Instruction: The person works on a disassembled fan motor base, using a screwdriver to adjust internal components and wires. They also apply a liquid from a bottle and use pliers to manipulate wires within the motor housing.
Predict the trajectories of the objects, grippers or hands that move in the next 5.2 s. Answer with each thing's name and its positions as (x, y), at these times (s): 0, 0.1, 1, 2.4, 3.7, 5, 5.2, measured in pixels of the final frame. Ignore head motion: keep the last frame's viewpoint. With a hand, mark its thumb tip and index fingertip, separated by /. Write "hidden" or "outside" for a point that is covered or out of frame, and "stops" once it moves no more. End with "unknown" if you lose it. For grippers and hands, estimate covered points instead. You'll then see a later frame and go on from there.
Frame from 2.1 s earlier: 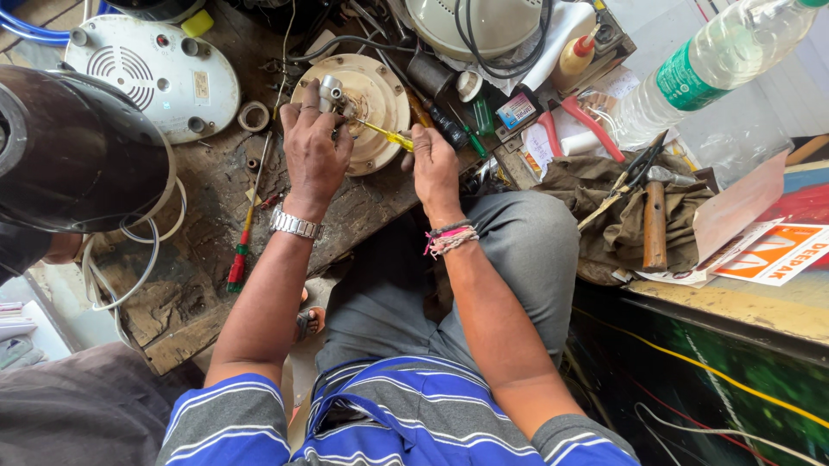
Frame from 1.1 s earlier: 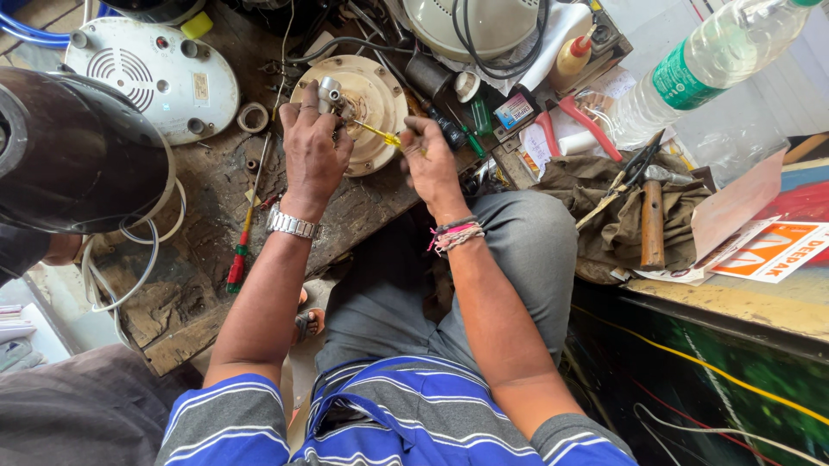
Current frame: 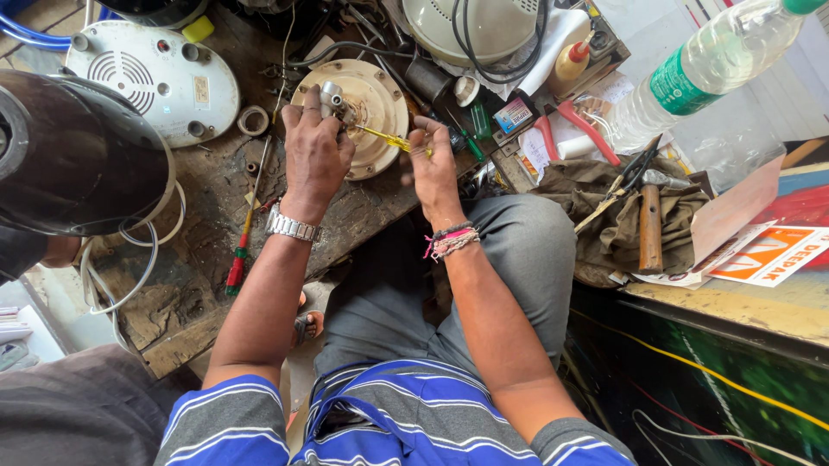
yellow-handled screwdriver: (394, 141) (393, 143) (396, 141) (391, 146) (387, 137) (373, 134) (373, 133)
left hand: (342, 137)/(335, 129) (341, 138)/(334, 128) (343, 144)/(335, 128) (349, 118)/(327, 113) (346, 73)/(336, 64) stops
right hand: (413, 134)/(414, 127) (412, 133)/(408, 131) (402, 136)/(407, 125) (385, 153)/(396, 134) (382, 135)/(387, 131) (371, 140)/(381, 122) (375, 140)/(384, 126)

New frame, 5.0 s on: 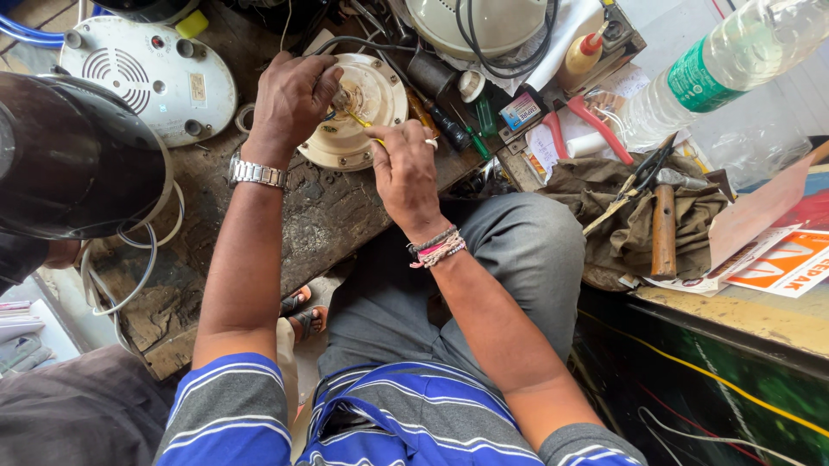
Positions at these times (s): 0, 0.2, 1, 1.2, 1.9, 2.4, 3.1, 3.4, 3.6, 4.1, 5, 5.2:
yellow-handled screwdriver: (373, 132) (373, 130) (384, 138) (391, 139) (389, 141) (391, 135) (390, 144) (393, 136) (397, 130) (395, 135) stops
left hand: (343, 69)/(332, 62) (344, 68)/(332, 62) (337, 92)/(314, 74) (340, 125)/(330, 111) (345, 132)/(339, 122) (342, 127)/(340, 118) (340, 139)/(337, 129) stops
right hand: (371, 139)/(381, 120) (376, 138)/(386, 122) (398, 129)/(403, 116) (394, 139)/(407, 120) (411, 130)/(403, 133) (405, 128)/(410, 117) (409, 135)/(409, 130) (404, 133)/(408, 122) (405, 123)/(412, 111) (400, 138)/(400, 128) (390, 137)/(409, 134) (391, 140)/(407, 117)

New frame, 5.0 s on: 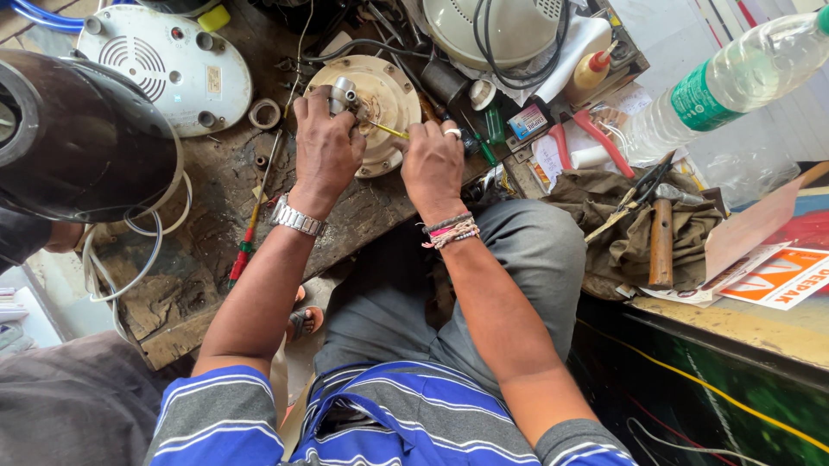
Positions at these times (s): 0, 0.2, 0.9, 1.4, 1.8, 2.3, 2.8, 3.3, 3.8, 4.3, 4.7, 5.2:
yellow-handled screwdriver: (400, 135) (400, 138) (395, 139) (392, 144) (381, 143) (383, 144) (386, 138) (394, 139) (389, 134) (423, 122) (422, 123) (408, 137)
left hand: (355, 133)/(351, 122) (354, 137)/(349, 124) (355, 144)/(353, 134) (355, 141)/(354, 133) (358, 149)/(360, 133) (364, 147)/(366, 134) (352, 143)/(351, 143) (355, 141)/(349, 136) (355, 146)/(356, 136) (357, 137)/(349, 135) (355, 134)/(349, 130) (357, 127)/(351, 123)
right hand: (398, 140)/(416, 138) (399, 144)/(416, 122) (377, 140)/(381, 124) (391, 146)/(380, 118) (377, 147)/(369, 128) (391, 147)/(382, 131) (381, 141)/(383, 125) (386, 142)/(392, 130) (369, 142)/(373, 131) (406, 119)/(416, 113) (406, 122)/(414, 114) (401, 139)/(410, 129)

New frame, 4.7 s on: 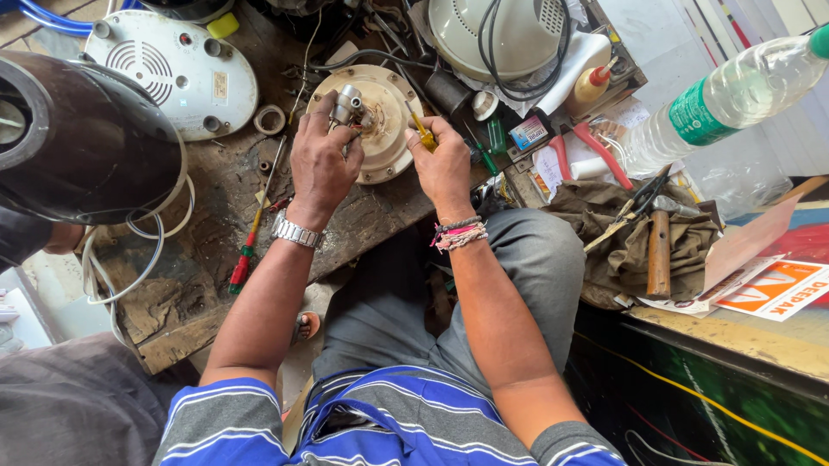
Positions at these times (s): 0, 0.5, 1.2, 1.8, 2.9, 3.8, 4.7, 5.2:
yellow-handled screwdriver: (424, 132) (410, 146) (407, 145) (404, 149) (412, 147) (405, 148) (398, 141) (408, 149)
right hand: (407, 131)/(415, 124) (402, 148)/(411, 137) (402, 153)/(411, 137) (399, 159)/(408, 143) (393, 148)/(416, 142) (390, 147)/(418, 139) (397, 139)/(417, 144) (392, 145)/(412, 140)

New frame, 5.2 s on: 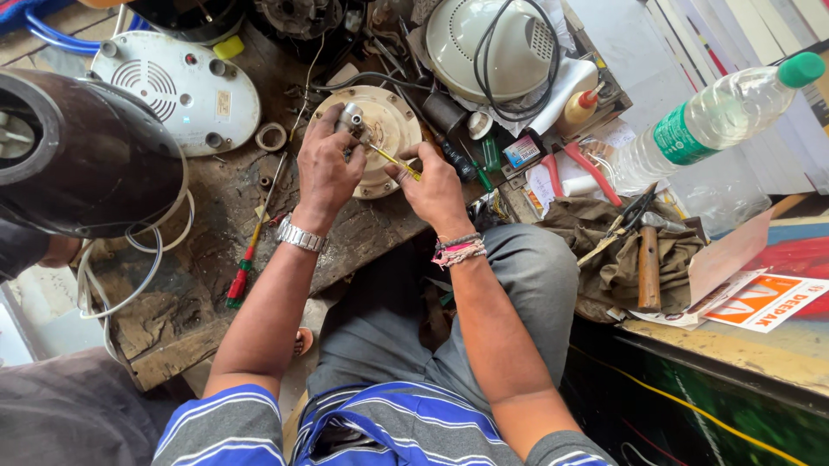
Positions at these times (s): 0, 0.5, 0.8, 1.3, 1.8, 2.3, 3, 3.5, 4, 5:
yellow-handled screwdriver: (404, 167) (388, 162) (389, 164) (395, 162) (384, 161) (404, 155) (405, 158) (416, 158) (405, 165) (407, 163)
left hand: (360, 149)/(356, 143) (358, 149)/(354, 144) (356, 145)/(356, 141) (352, 174)/(353, 164) (368, 173)/(363, 166) (366, 162)/(354, 160) (361, 158)/(351, 159) (361, 156)/(351, 160) (356, 149)/(350, 145) (358, 151)/(351, 147)
right hand: (389, 163)/(407, 158) (393, 158)/(392, 158) (392, 160)/(389, 165) (370, 170)/(373, 153) (375, 170)/(383, 163) (390, 160)/(396, 156) (391, 162)/(398, 156) (410, 169)/(412, 146) (396, 168)/(408, 155) (394, 166)/(414, 151)

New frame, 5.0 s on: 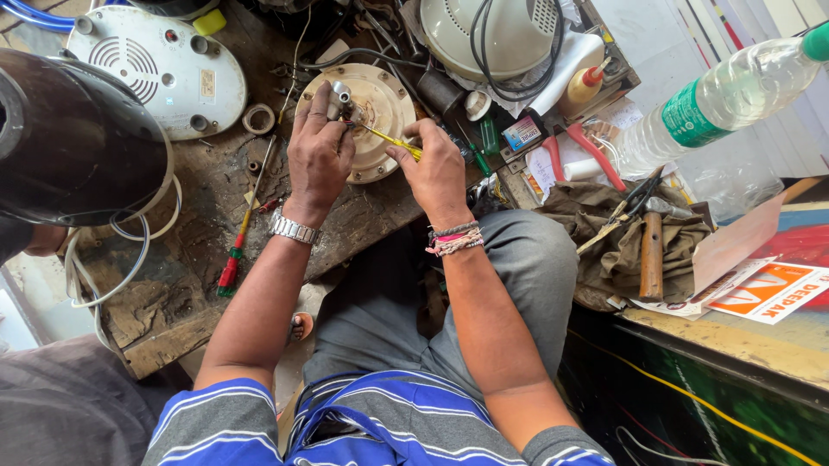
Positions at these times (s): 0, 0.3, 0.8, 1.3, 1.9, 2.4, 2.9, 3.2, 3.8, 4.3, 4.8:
yellow-handled screwdriver: (402, 145) (392, 141) (392, 138) (393, 137) (396, 140) (397, 144) (402, 143) (401, 140) (376, 150) (409, 136) (408, 136)
left hand: (351, 133)/(343, 129) (354, 134)/(346, 132) (355, 135)/(348, 132) (355, 135)/(348, 132) (352, 136)/(347, 132) (353, 135)/(347, 132) (356, 138)/(350, 131) (354, 149)/(350, 141) (356, 152)/(352, 144) (356, 143)/(347, 138) (352, 141)/(347, 130)
right hand: (388, 148)/(409, 132) (394, 143)/(409, 140) (392, 142)/(409, 134) (389, 144)/(411, 135) (391, 148)/(409, 131) (388, 148)/(411, 132) (407, 146)/(414, 134) (392, 146)/(399, 129) (371, 152)/(375, 141) (395, 134)/(406, 114) (394, 136)/(405, 118)

